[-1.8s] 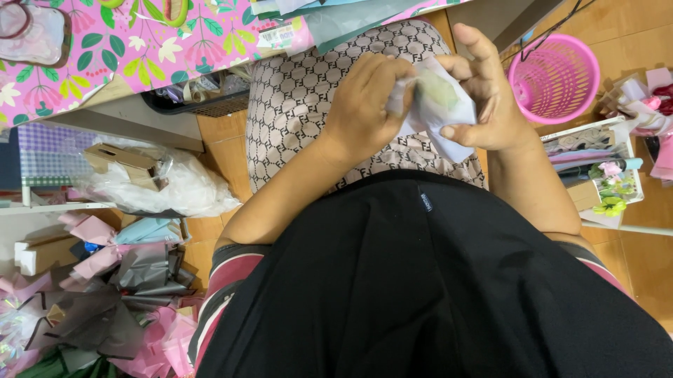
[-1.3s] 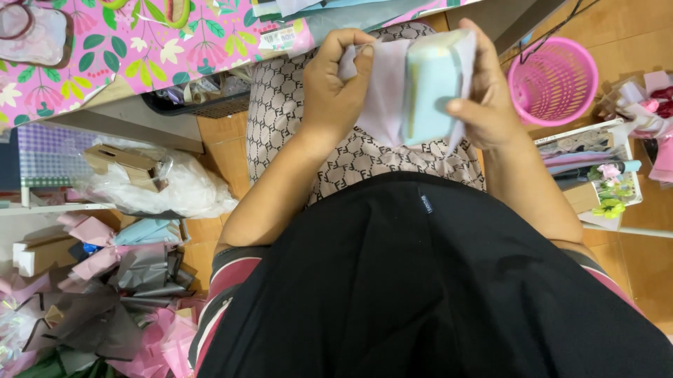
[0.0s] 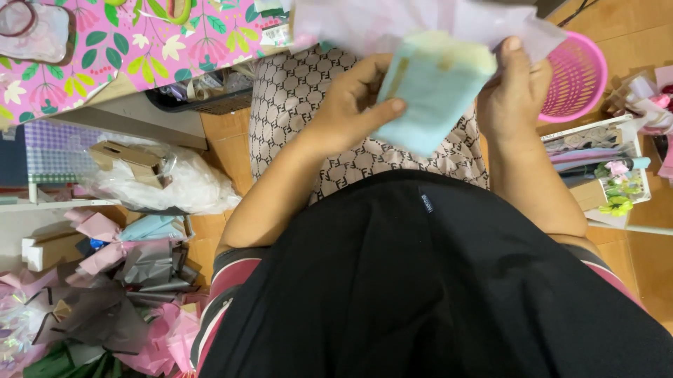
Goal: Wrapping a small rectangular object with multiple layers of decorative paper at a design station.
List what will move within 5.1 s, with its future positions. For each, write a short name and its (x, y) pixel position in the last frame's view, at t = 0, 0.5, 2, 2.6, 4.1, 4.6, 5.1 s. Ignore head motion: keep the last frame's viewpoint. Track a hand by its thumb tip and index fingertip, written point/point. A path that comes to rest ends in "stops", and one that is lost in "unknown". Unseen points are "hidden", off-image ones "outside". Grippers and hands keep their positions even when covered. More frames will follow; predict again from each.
light blue wrapped block: (433, 92) (238, 3) outside stops
pale lavender tissue paper sheet: (421, 19) (524, 31) (423, 71) (431, 96) (413, 82) (418, 83) (413, 65)
left hand: (403, 104)/(412, 71) outside (442, 67)/(458, 77) (434, 83)/(451, 94) (390, 50)/(417, 70) (401, 52)/(424, 73) (417, 53)/(440, 76)
right hand: (509, 43)/(494, 32) (610, 23)/(584, 4) (451, 104)/(480, 66) (477, 83)/(484, 82) unknown

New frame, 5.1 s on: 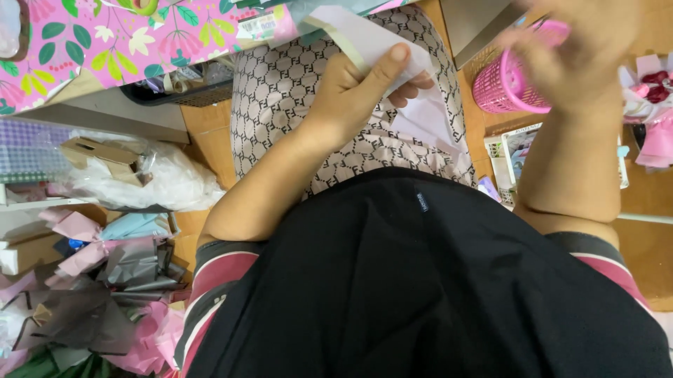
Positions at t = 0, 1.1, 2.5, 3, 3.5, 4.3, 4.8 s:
pale lavender tissue paper sheet: (397, 65) (425, 48) (433, 42) (404, 40) (383, 36) (380, 19) (383, 22)
left hand: (402, 54)/(426, 76) (454, 90)/(422, 44) (371, 50)/(369, 57) (348, 24)/(345, 33) (297, 1)/(295, 6) (376, 40)/(380, 33) (387, 45)/(376, 28)
right hand: (492, 33)/outside (472, 28)/(475, 24) unknown

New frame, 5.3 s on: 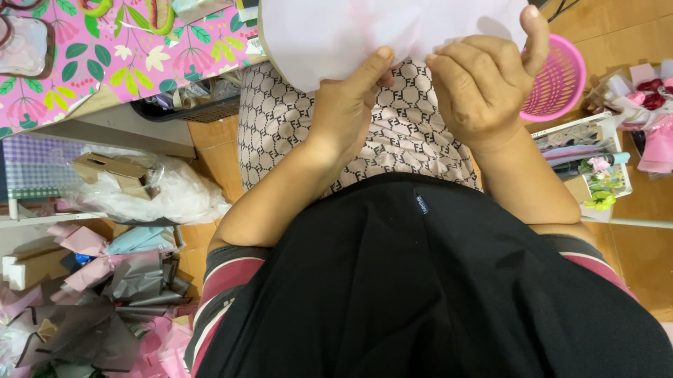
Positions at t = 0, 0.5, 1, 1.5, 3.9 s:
pale lavender tissue paper sheet: (389, 29) (399, 35) (383, 29) (371, 33) (380, 23)
left hand: (386, 53)/(386, 43) (390, 59)/(395, 61) (375, 48)/(379, 48) (389, 58)/(387, 50) outside
right hand: (436, 46)/(433, 56) (444, 49)/(429, 59) (435, 52)/(426, 64) (405, 78)/(424, 64) outside

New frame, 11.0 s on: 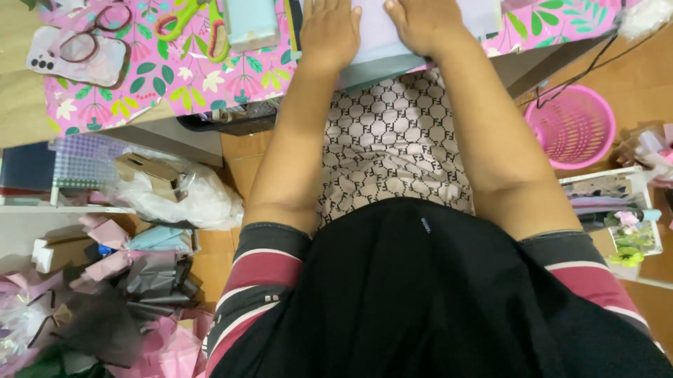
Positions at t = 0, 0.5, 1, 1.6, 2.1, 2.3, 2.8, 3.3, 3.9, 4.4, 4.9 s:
light blue wrapped block: (250, 21) (250, 21) (255, 14) (435, 48) (435, 81) (430, 68) (443, 84) (418, 79) (418, 74) (420, 73) (437, 71)
pale lavender tissue paper sheet: (381, 23) (362, 36) (337, 55) stops

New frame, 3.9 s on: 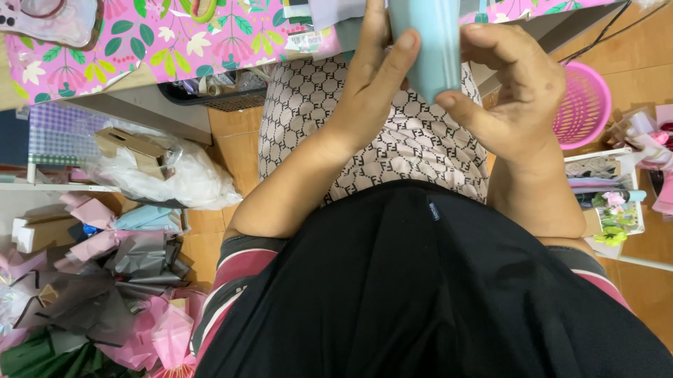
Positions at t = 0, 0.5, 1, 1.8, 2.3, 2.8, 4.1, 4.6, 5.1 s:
light blue wrapped block: (428, 42) (430, 41) (448, 40) (437, 61) (437, 59) (444, 50) (420, 75) (421, 81) (408, 76)
left hand: (409, 37)/outside (436, 54)/outside (437, 59)/outside (445, 75)/outside (449, 84)/outside (446, 88)/(412, 6) (403, 114)/(440, 35) (399, 110)/(443, 44) (402, 109)/(427, 35)
right hand: (438, 87)/(472, 30) (456, 73)/(477, 30) (472, 61)/(502, 12) (444, 86)/(488, 30) (458, 80)/(489, 34) (483, 56)/(505, 36) (451, 70)/(456, 70) (456, 79)/(459, 81) (437, 66)/(442, 68)

